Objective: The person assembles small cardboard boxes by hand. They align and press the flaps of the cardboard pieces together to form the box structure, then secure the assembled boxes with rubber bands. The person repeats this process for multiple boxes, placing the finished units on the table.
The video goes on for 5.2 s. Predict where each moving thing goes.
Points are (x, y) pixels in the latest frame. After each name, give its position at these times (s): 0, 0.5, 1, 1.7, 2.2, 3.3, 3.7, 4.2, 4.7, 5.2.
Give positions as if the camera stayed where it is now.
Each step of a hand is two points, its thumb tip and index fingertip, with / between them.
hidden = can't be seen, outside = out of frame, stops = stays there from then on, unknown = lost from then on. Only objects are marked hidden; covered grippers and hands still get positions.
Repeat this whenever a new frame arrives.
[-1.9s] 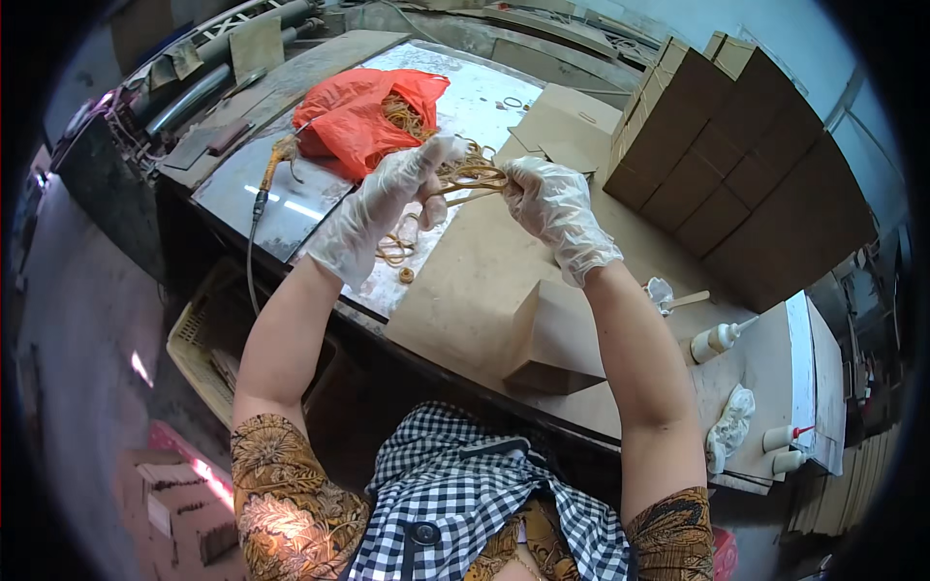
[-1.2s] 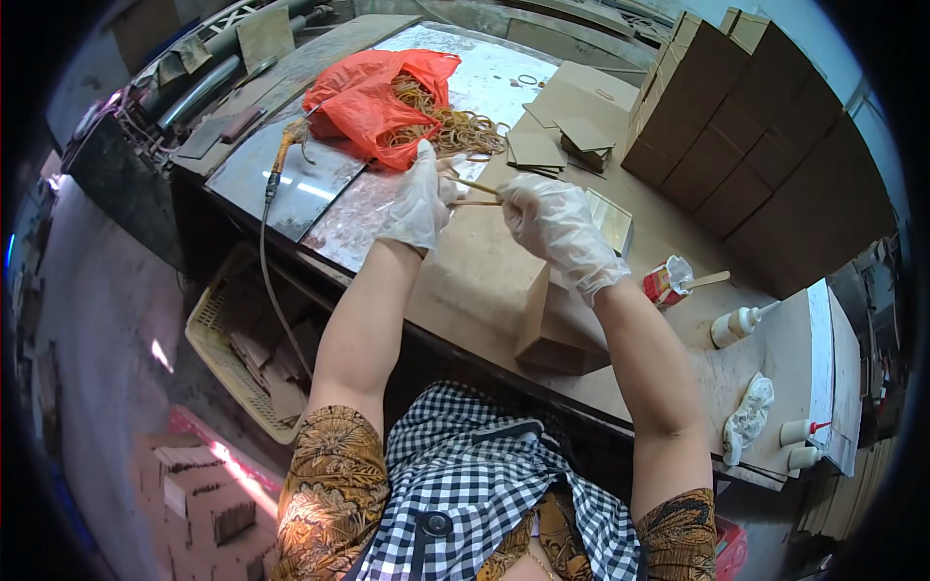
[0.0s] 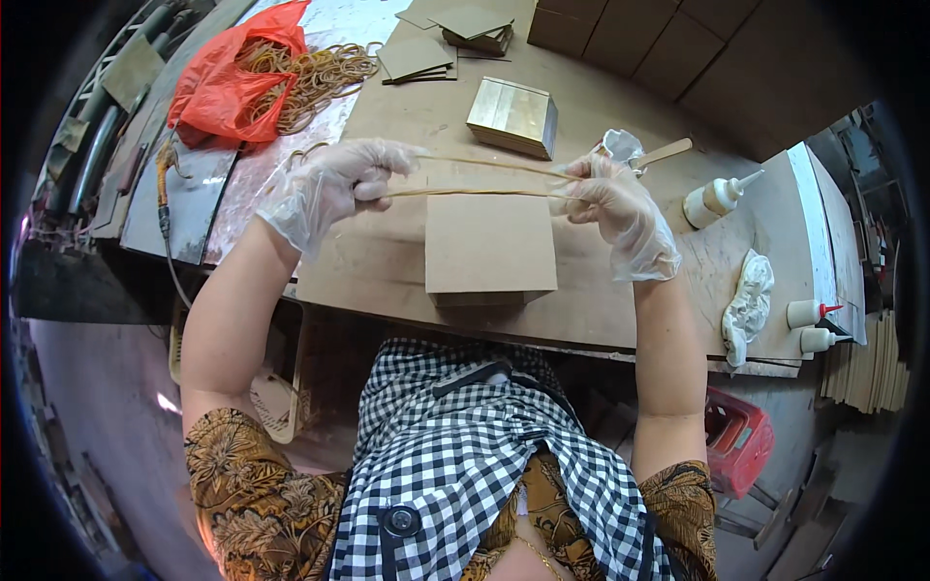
small open cardboard box: (490, 248) (484, 254) (487, 258) (481, 250) (482, 254) (478, 253) (462, 230) (501, 228) (481, 219) (488, 225)
tan rubber band: (480, 177) (481, 211) (483, 215) (476, 233) (474, 199) (473, 191) (401, 230) (425, 226) (447, 223) (469, 219)
left hand: (410, 163)/(424, 156) (429, 210)/(436, 209) (424, 195)/(423, 186) (407, 211)/(406, 168) (408, 193)/(420, 195) (389, 195)/(411, 173) (367, 214)/(387, 191) (420, 166)/(433, 154) (347, 127)/(349, 123) (239, 125)/(253, 82)
right hand: (567, 185)/(562, 176) (533, 213)/(522, 199) (530, 213)/(515, 216) (543, 237)/(525, 170) (539, 192)/(525, 190) (534, 196)/(526, 188) (557, 191)/(543, 159) (557, 207)/(554, 151) (531, 210)/(525, 171) (552, 213)/(547, 186)

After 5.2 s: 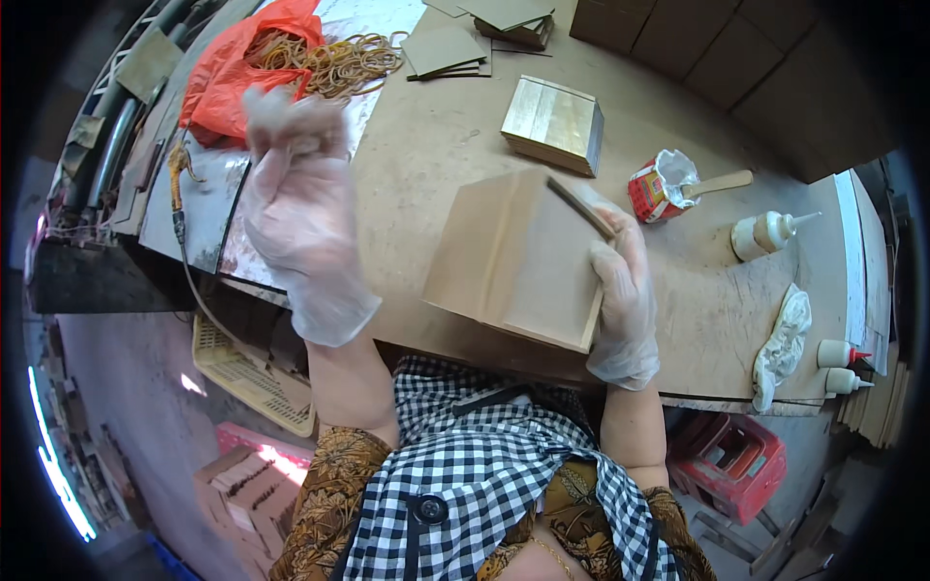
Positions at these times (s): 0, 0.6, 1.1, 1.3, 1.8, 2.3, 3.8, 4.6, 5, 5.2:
small open cardboard box: (519, 259) (472, 253) (472, 256) (471, 262) (469, 242) (465, 247) (548, 306) (555, 323) stops
left hand: (233, 151)/(243, 100) (444, 178)/(462, 161) (433, 175)/(459, 170) (434, 214)/(462, 186) (472, 320)/(497, 300) (484, 319)/(491, 294) (456, 223)/(451, 275) (481, 232)/(515, 224) (510, 253)/(525, 235) (511, 253)/(527, 239)
right hand: (591, 248)/(588, 212) (546, 310)/(548, 185) (510, 313)/(542, 199) (576, 265)/(555, 188) (513, 271)/(517, 186) (514, 269)/(519, 179) (643, 278)/(628, 308) (626, 261)/(601, 232) (622, 263)/(598, 248) (624, 264)/(600, 251)

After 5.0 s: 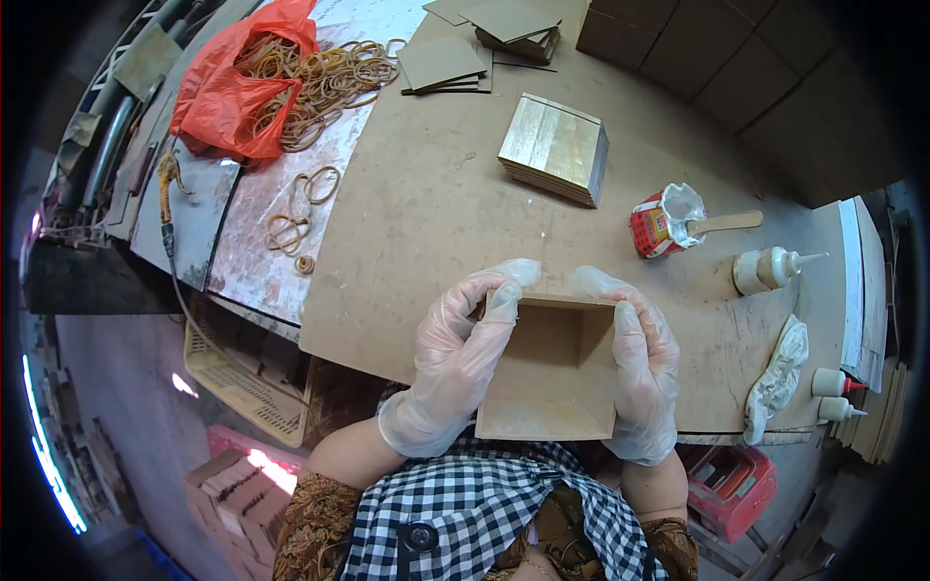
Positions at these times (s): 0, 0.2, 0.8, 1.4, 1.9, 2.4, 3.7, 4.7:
small open cardboard box: (549, 366) (550, 368) (550, 368) (548, 353) (550, 360) (540, 358) (561, 312) (561, 312)
tan rubber band: (288, 234) (288, 234) (288, 234) (288, 234) (288, 234) (288, 234) (288, 234) (290, 254)
left hand: (505, 296)/(522, 277) (506, 297)/(523, 280) (503, 294)/(508, 279) (500, 284)/(499, 268) (411, 351)/(470, 269) (430, 318)/(497, 270) (426, 311)/(407, 243) (281, 259)/(297, 265)
right hand: (622, 310)/(597, 291) (624, 312)/(600, 295) (623, 316)/(602, 294) (644, 315)/(637, 248) (614, 364)/(626, 285) (598, 358)/(610, 282) (684, 381)/(668, 297) (705, 426)/(734, 375)

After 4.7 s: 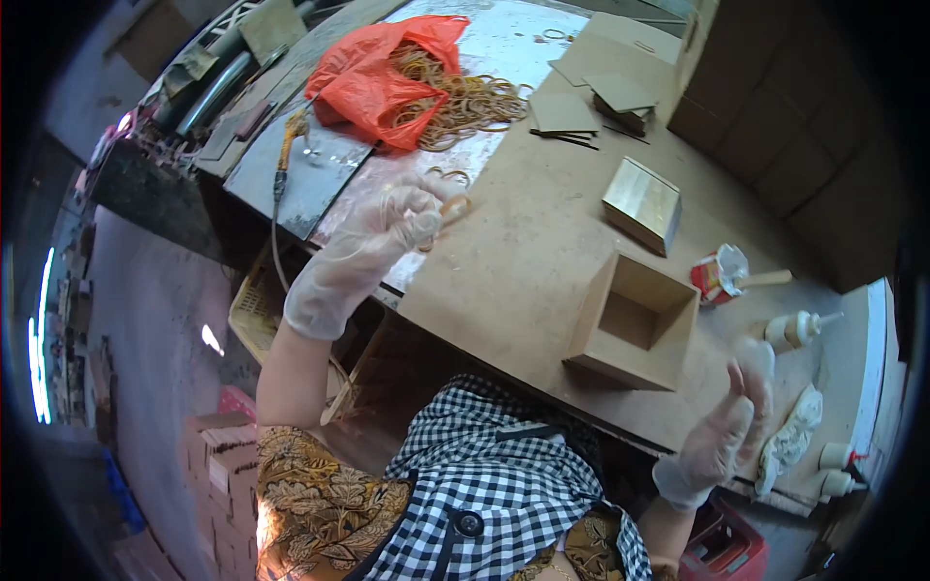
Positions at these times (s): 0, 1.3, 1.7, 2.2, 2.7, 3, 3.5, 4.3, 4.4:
tan rubber band: (449, 215) (634, 239) (624, 364) (634, 336) (655, 267) (653, 264) (573, 309) (622, 362) (622, 362)
left hand: (442, 215)/(449, 226) (534, 145)/(518, 55) (529, 314)/(569, 225) (575, 298)/(622, 234) (588, 255)/(610, 215) (592, 258)/(611, 226) (594, 270)/(602, 243) (527, 221)/(578, 213) (553, 229)/(590, 211)
right hand: (736, 424)/(761, 381) (711, 270)/(727, 240) (696, 383)/(725, 334) (681, 356)/(703, 277) (697, 296)/(696, 283) (694, 296)/(697, 287) (691, 309)/(698, 296) (740, 319)/(722, 276) (732, 321)/(717, 266)

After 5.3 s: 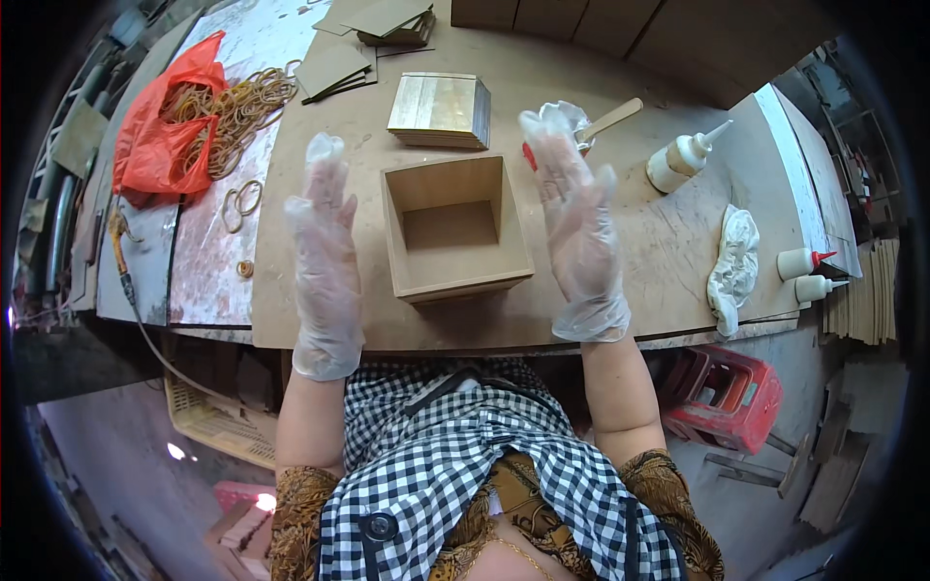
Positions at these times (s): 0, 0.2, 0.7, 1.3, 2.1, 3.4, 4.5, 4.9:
small open cardboard box: (455, 228) (454, 228) (453, 228) (463, 229) (457, 228) (453, 228) (491, 14) (529, 42)
left hand: (291, 204)/(317, 156) (316, 196)/(360, 160) (334, 214)/(358, 157) (368, 176)/(390, 163) (353, 262)/(344, 185) (420, 323)/(366, 272) (343, 289)/(318, 254) (345, 287)/(323, 253)
right hand: (610, 176)/(552, 121) (510, 180)/(499, 127) (509, 188)/(505, 131) (523, 285)/(533, 238) (542, 291)/(543, 251) (507, 285)/(488, 245) (514, 22)/outside (559, 47)/(556, 22)

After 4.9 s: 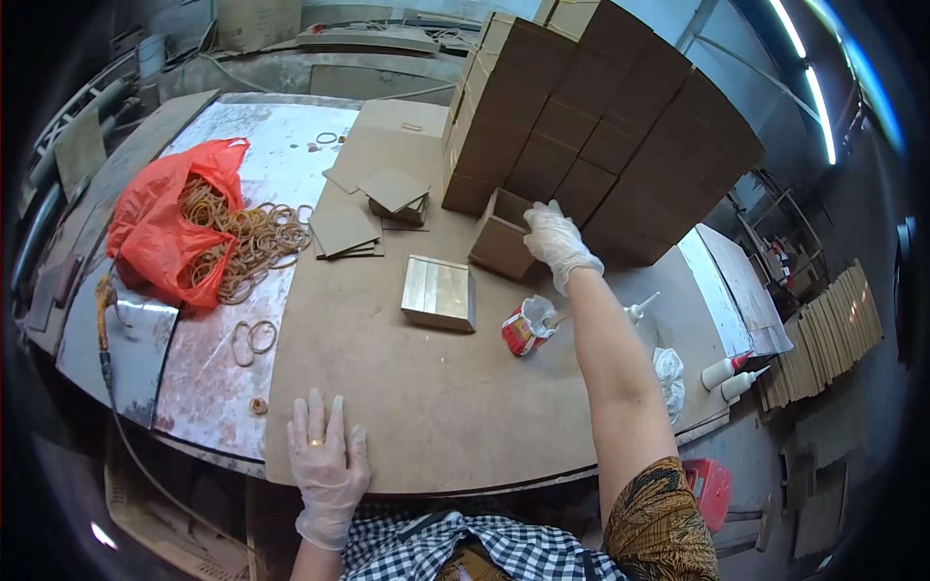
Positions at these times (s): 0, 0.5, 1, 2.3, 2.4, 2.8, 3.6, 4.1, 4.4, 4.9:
bunch of cardboard panels: (437, 288) (437, 288) (437, 288) (444, 294) (447, 294) (448, 296) (449, 339) (496, 431) (503, 439) (501, 437)
left hand: (354, 436)/(335, 403) (353, 435)/(336, 403) (372, 402)/(361, 337) (410, 332)/(445, 256) (409, 329)/(451, 256) (406, 328)/(448, 256) (450, 420)/(405, 291) unknown
right hand: (529, 238)/(529, 215) (471, 284)/(462, 246) (474, 411)/(466, 393) (420, 392)/(434, 343) (419, 392)/(432, 345) (419, 389)/(433, 341) (458, 411)/(467, 321) (506, 489)/(488, 374) (516, 496)/(496, 384) (508, 495)/(501, 382)

